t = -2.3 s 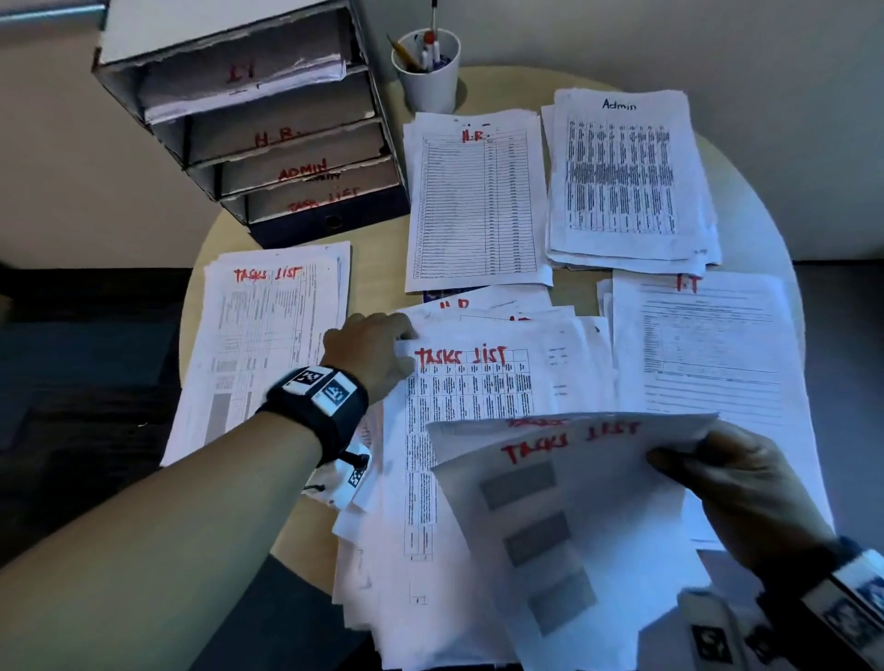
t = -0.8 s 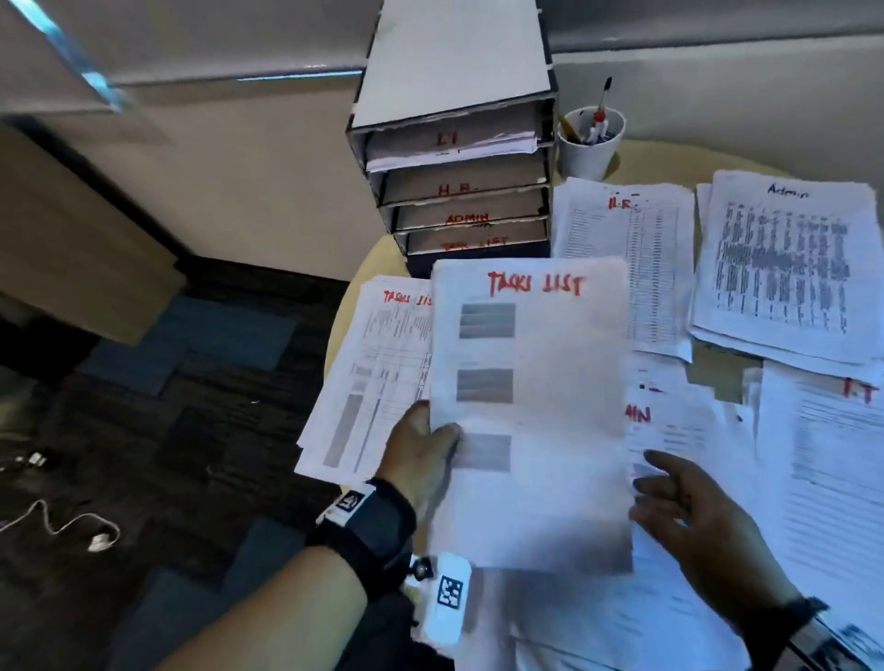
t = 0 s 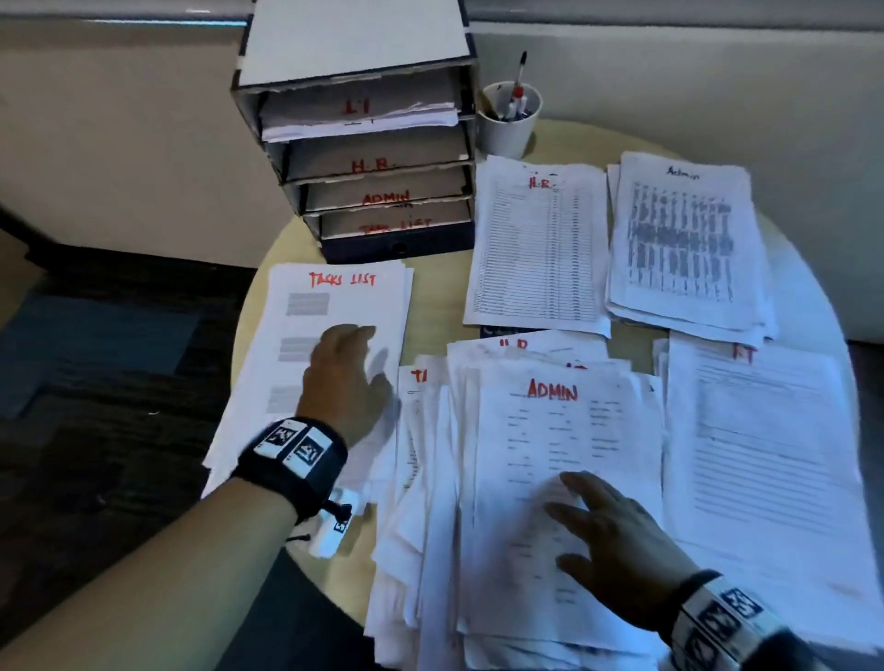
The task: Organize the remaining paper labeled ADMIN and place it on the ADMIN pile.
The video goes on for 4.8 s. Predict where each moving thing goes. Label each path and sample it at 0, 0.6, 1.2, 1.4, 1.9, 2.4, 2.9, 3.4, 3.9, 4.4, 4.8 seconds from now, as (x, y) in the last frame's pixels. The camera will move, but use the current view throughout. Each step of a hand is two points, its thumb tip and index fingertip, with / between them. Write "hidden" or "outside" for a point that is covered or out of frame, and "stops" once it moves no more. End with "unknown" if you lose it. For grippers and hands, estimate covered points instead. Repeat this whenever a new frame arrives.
ADMIN sheets with word columns: (552, 498) (552, 498) (552, 498) (564, 512) (598, 550) (599, 600) (605, 612) (606, 611) (615, 578) (629, 638) (625, 624)
left hand: (381, 374)/(367, 331) (529, 417)/(516, 379) (516, 401)/(517, 375) (525, 393)/(525, 395) (532, 420)/(531, 423) (513, 425)/(499, 370) (510, 423)/(504, 372) (515, 393)/(519, 386) (512, 402)/(510, 361) (506, 403)/(492, 363) (502, 376)/(505, 378)
right hand: (551, 560)/(538, 501) (577, 582)/(551, 502) (581, 582)/(552, 503) (581, 574)/(559, 517) (658, 475)/(667, 458) (658, 511)/(663, 510) (649, 516)/(655, 507) (649, 531)/(655, 514) (677, 505)/(697, 436) (685, 545)/(699, 531) (680, 536)/(695, 528)

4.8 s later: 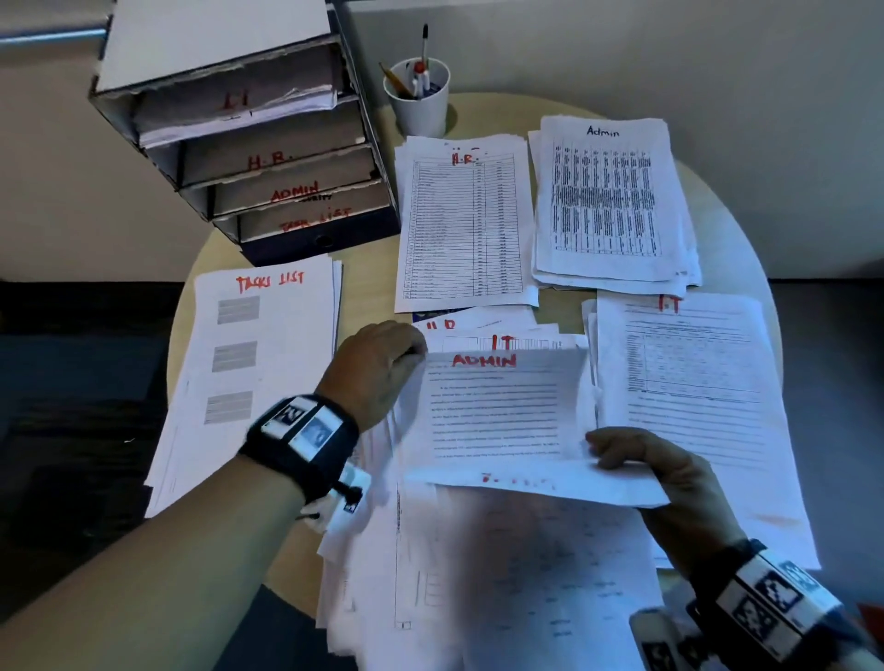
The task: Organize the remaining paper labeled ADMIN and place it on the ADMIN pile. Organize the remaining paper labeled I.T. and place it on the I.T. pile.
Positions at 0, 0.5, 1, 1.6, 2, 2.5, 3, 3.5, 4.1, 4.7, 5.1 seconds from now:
ADMIN sheets with word columns: (552, 578) (514, 497) (500, 401) (546, 299) (639, 186) (613, 206) stops
IT sheets with orange highlight: (504, 346) (504, 346) (504, 346) (504, 346) (504, 346) (504, 346) (504, 346) (525, 513) (523, 546) (516, 544) (528, 548)
left hand: (417, 355)/(421, 357) (392, 357)/(404, 348) (430, 374)/(428, 347) (465, 338)/(470, 337) (461, 487)/(456, 411) (464, 461)/(450, 402) (457, 368)/(452, 334) (452, 386)/(447, 385) (427, 394)/(419, 353) (418, 346)/(425, 336) (428, 369)/(423, 344)
right hand: (602, 487)/(605, 477) (582, 428)/(581, 414) (568, 439)/(569, 413) (636, 381)/(627, 373) (690, 235)/(695, 234) (665, 236)/(697, 231) (539, 620)/(506, 531) (589, 449)/(632, 395) (590, 464)/(594, 457) (577, 447)/(579, 430) (588, 466)/(587, 451)

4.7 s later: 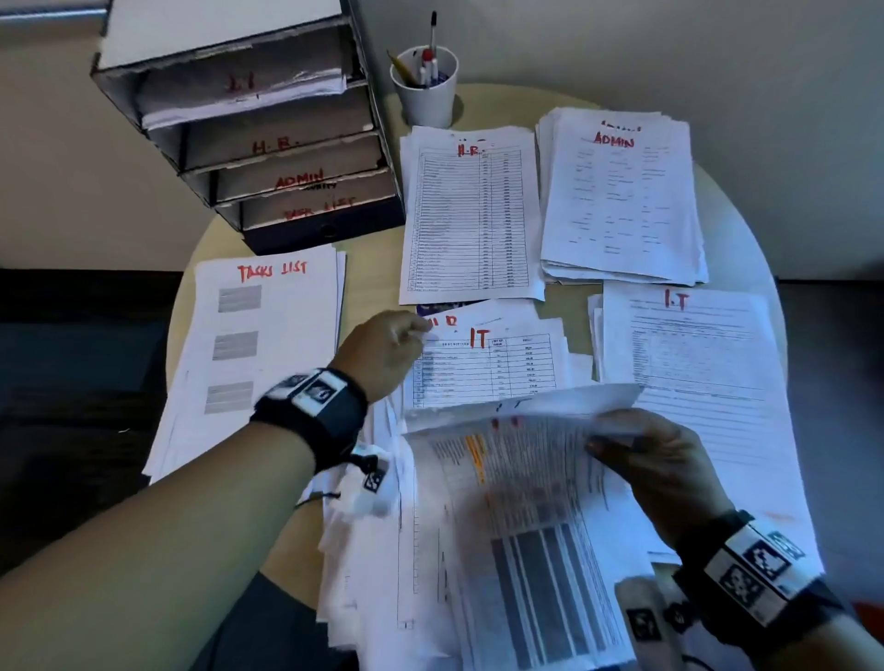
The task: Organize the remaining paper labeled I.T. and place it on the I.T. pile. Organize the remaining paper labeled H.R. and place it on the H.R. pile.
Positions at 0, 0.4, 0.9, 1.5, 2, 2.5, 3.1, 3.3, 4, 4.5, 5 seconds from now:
IT sheets with orange highlight: (525, 537) (536, 542) (533, 527) (672, 411) (692, 423) (689, 399) stops
H.R. sheets with text paragraphs: hidden hidden (496, 428) (496, 428) (496, 428) (493, 488) (499, 466) (504, 450) (574, 480) (521, 532) (487, 546)
left hand: (424, 338)/(431, 328) (433, 362)/(428, 337) (417, 356)/(420, 369) (514, 369)/(511, 361) (416, 365)/(398, 335) (401, 379)/(405, 381) (420, 412)/(414, 412) (420, 403)/(409, 408) (403, 397)/(408, 389) (410, 446)/(427, 421) (414, 357)/(406, 324)
right hand: (584, 442)/(588, 424) (594, 461)/(596, 445) (578, 437)/(589, 431) (765, 411)/(758, 409) (746, 398)/(771, 414) (552, 439)/(570, 377) (592, 395)/(585, 421) (610, 394)/(604, 397) (679, 421)/(686, 419) (570, 453)/(574, 414) (541, 466)/(549, 456)

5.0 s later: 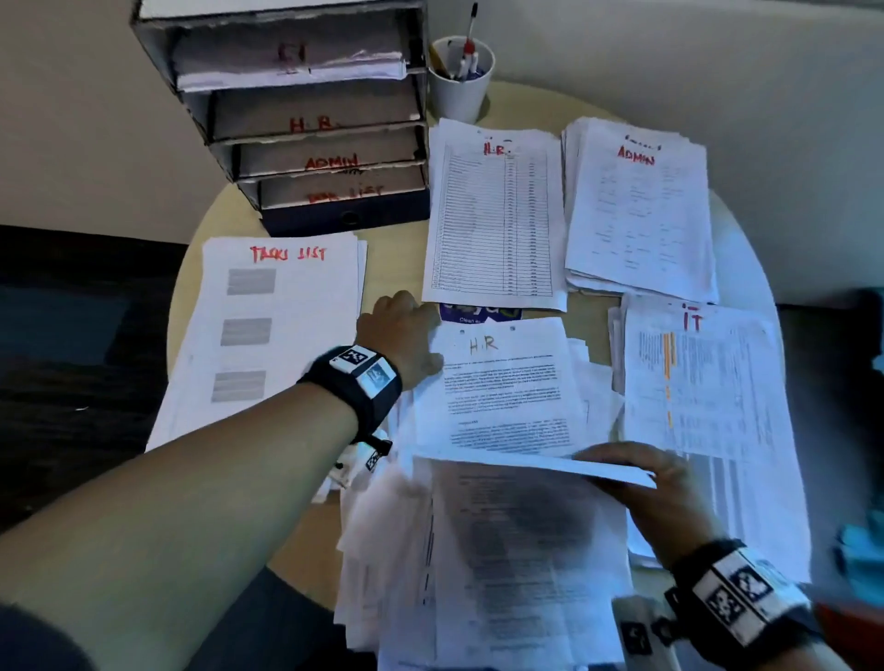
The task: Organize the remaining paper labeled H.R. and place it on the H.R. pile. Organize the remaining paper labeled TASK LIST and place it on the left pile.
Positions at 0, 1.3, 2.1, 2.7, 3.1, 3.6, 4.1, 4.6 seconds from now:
H.R. sheets with text paragraphs: (528, 553) (547, 450) (511, 384) (556, 249) (500, 207) stops
TASKS LIST sheets with dense table: hidden hidden (481, 473) (481, 473) (481, 473) (481, 473) (491, 503) (527, 504)
left hand: (442, 357)/(434, 323) (487, 378)/(492, 373) (429, 358)/(435, 335) (446, 310)/(441, 294) (452, 450)/(442, 385) (457, 390)/(450, 343) (409, 362)/(419, 362) (419, 360)/(407, 374)
right hand: (579, 476)/(583, 466) (639, 416)/(639, 400) (572, 434)/(567, 394) (608, 331)/(602, 323) (538, 236)/(548, 246) (507, 557)/(498, 483) (534, 479)/(544, 439) (595, 384)/(605, 416)

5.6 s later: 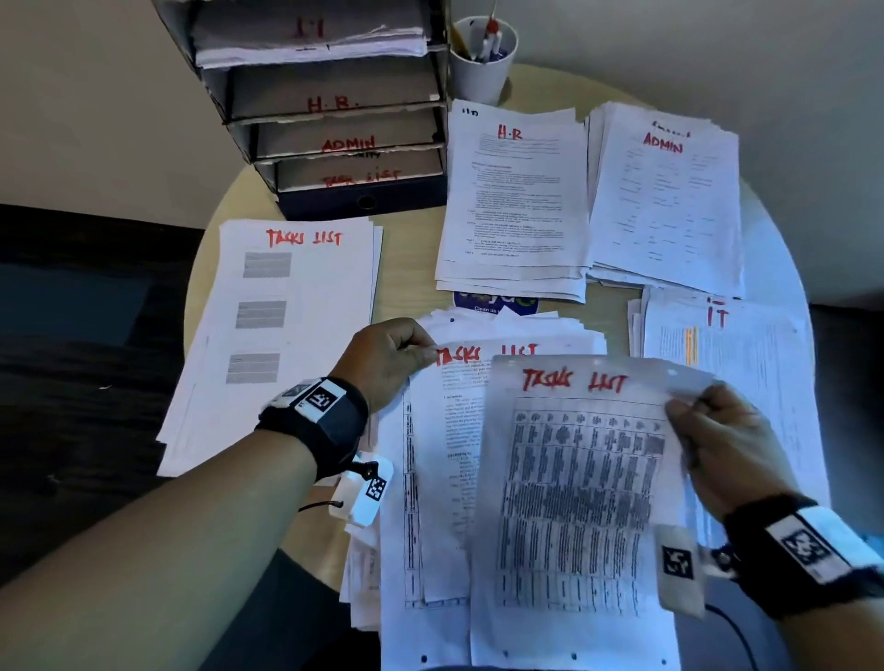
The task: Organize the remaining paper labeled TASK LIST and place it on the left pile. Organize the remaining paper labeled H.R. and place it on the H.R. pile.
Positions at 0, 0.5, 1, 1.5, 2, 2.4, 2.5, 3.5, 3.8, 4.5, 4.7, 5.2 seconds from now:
TASKS LIST sheets with dense table: (577, 509) (554, 497) (508, 486) (499, 440) (317, 312) (280, 323) (279, 327) (279, 327) (279, 327) hidden hidden hidden
TASKS LIST sheet with word columns: hidden hidden hidden hidden (485, 485) (485, 485) (485, 485) (529, 499) (413, 377) (286, 330) stops
left hand: (435, 352)/(432, 355) (406, 340)/(412, 331) (430, 333)/(444, 327) (443, 370)/(450, 358) (266, 347)/(275, 334) (245, 354)/(202, 318) (268, 330)/(231, 285) (439, 399)/(426, 373) (341, 404)/(351, 394) (335, 328)/(319, 293) (500, 399)/(474, 371) (500, 386)/(454, 342)
right hand: (661, 393)/(672, 399) (652, 422)/(656, 413) (577, 402)/(584, 392) (563, 400)/(577, 376) (523, 403)/(532, 355) (515, 493)/(511, 454) (513, 503)/(514, 475) (579, 477)/(576, 457) (525, 400)/(538, 363) (523, 529)/(498, 461) (528, 530)/(498, 465) (539, 532)/(503, 485)

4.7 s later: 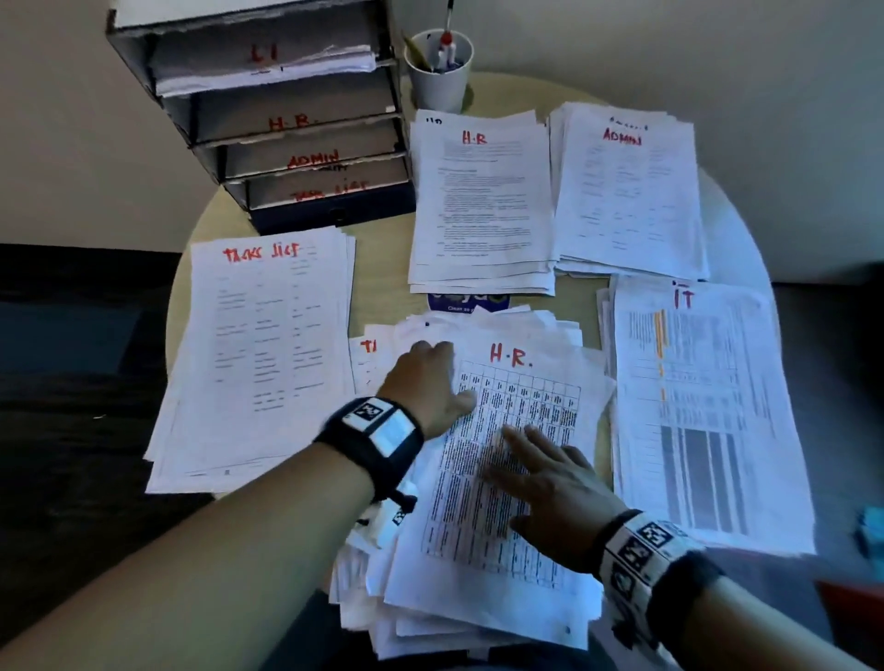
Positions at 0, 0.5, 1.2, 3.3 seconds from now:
H.R. sheets with dense table: (500, 477) (500, 477) (529, 516) (531, 524)
left hand: (475, 393)/(449, 368) (476, 381)/(429, 342) (431, 381)/(460, 370) (453, 377)/(442, 328)
right hand: (509, 519)/(477, 457) (521, 520)/(483, 477) (599, 438)/(605, 429) (644, 486)/(616, 465)

